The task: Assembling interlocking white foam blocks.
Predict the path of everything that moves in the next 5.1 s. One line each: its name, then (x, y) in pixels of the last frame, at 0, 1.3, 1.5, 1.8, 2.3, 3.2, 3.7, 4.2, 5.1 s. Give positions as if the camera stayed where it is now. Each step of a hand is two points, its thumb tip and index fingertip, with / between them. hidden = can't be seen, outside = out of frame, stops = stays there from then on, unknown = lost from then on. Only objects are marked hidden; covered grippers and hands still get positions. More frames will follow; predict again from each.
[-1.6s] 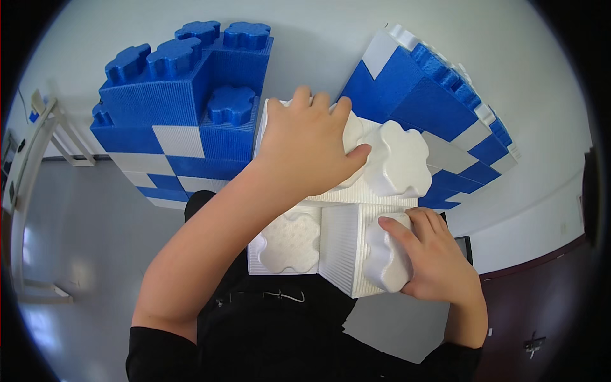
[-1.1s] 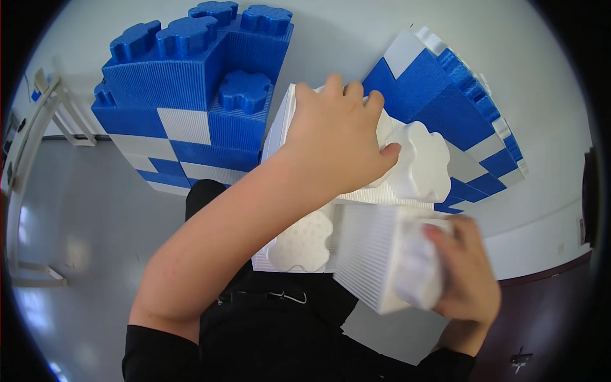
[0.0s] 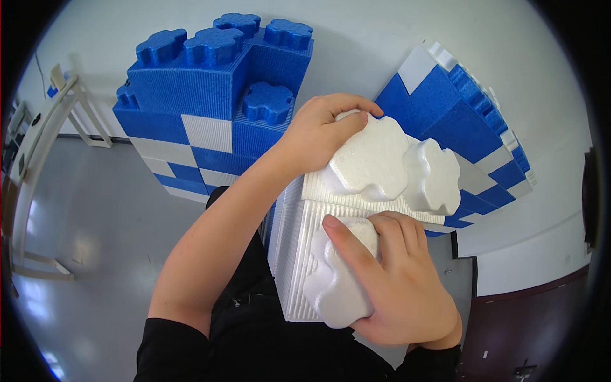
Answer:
left hand: (364, 118)/(373, 117) (342, 113)/(358, 110) (339, 112)/(353, 110) stops
right hand: (358, 305)/(327, 224) (382, 239)/(379, 248) (378, 238)/(376, 247) (377, 236)/(374, 244) stops

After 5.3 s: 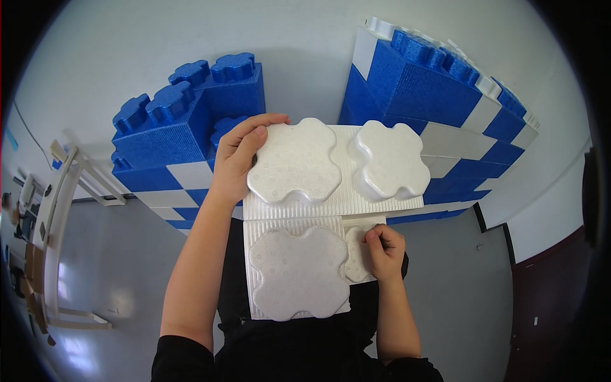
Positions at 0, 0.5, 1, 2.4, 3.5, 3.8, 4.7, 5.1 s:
right hand: (366, 232)/(365, 240) (366, 232)/(365, 240) (366, 232)/(365, 240) (367, 232)/(365, 240) (367, 232)/(366, 241) (367, 233)/(366, 241) (325, 307)/(325, 232) (314, 300)/(263, 229)

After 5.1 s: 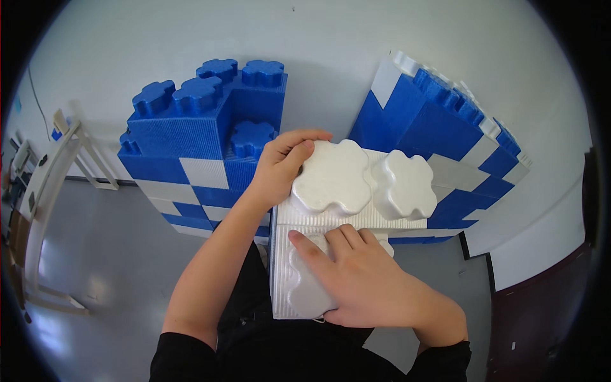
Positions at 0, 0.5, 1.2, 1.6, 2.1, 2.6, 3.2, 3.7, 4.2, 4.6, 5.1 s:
white single-stud foam block: (319, 273) (396, 291) (382, 271) (375, 268) (379, 269) (382, 271) (408, 289) (321, 280) (325, 277) (324, 277) (317, 271)
right hand: (329, 303)/(295, 233) (425, 330)/(425, 241) (412, 286)/(404, 227) (404, 287)/(396, 230) (402, 294)/(397, 235) (406, 295)/(402, 236) (435, 322)/(466, 231) (346, 313)/(317, 227) (345, 309)/(319, 223) (338, 315)/(319, 230) (336, 303)/(313, 220)

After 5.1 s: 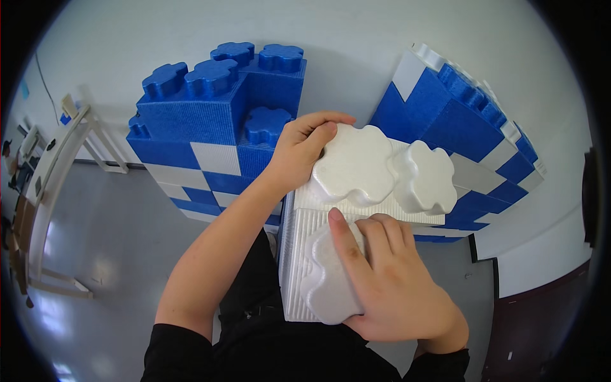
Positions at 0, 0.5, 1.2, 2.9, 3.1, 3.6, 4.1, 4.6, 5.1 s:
right hand: (349, 303)/(333, 216) (329, 302)/(331, 228) (387, 242)/(385, 251) (389, 239)/(385, 248) (391, 238)/(385, 247) (390, 239)/(385, 247) (390, 239)/(385, 247) (397, 244)/(393, 249) (339, 294)/(310, 222)

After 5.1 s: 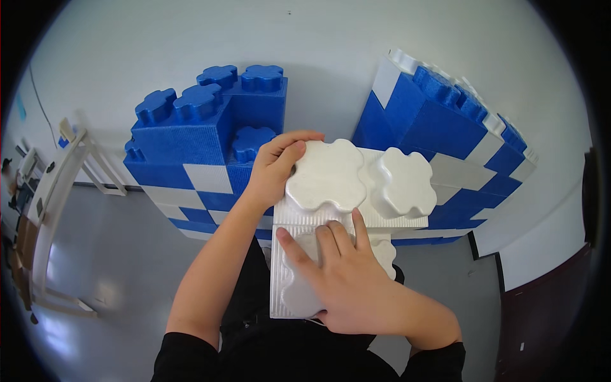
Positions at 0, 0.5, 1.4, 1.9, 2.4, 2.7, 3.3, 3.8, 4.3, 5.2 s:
white single-stud foam block: (315, 272) (341, 291) (385, 270) (381, 269) (391, 265) (386, 262) (385, 265) (385, 265) (383, 263) (415, 276)
left hand: (303, 144)/(319, 138) (307, 144)/(323, 138) (299, 143)/(317, 138) (295, 146)/(311, 138) (392, 302)/(433, 254) (390, 295)/(428, 257) (383, 296)/(422, 265) (381, 299)/(424, 270) (381, 293)/(423, 249) (391, 322)/(450, 240)
right hand: (325, 298)/(288, 232) (370, 325)/(336, 242) (415, 292)/(394, 236) (403, 300)/(410, 238) (402, 256)/(399, 244) (388, 249)/(379, 239) (381, 259)/(372, 248) (375, 247)/(364, 236) (379, 244)/(368, 233) (374, 246)/(364, 236)

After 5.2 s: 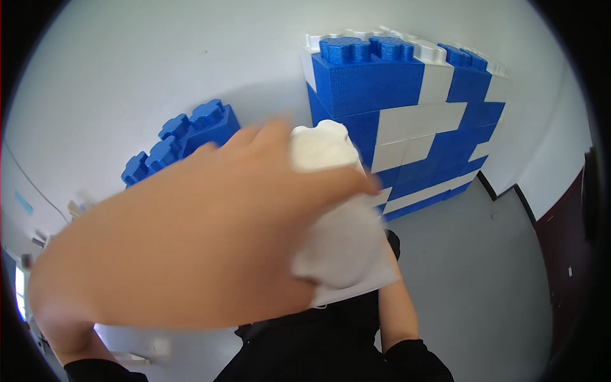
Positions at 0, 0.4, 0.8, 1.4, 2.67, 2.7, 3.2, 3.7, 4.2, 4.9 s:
white single-stud foam block: (329, 239) (255, 266) (262, 259) (268, 261) (260, 259) (260, 259) (266, 258) (275, 258) (275, 264) (276, 267)
left hand: (287, 283)/(344, 194) (240, 312)/(247, 242) (251, 304)/(266, 249) (306, 296)/(282, 256) (242, 294)/(229, 255) (237, 284)/(222, 245) (242, 258)/(240, 229) (246, 256)/(242, 229) (245, 263)/(245, 236) (242, 266)/(248, 238)

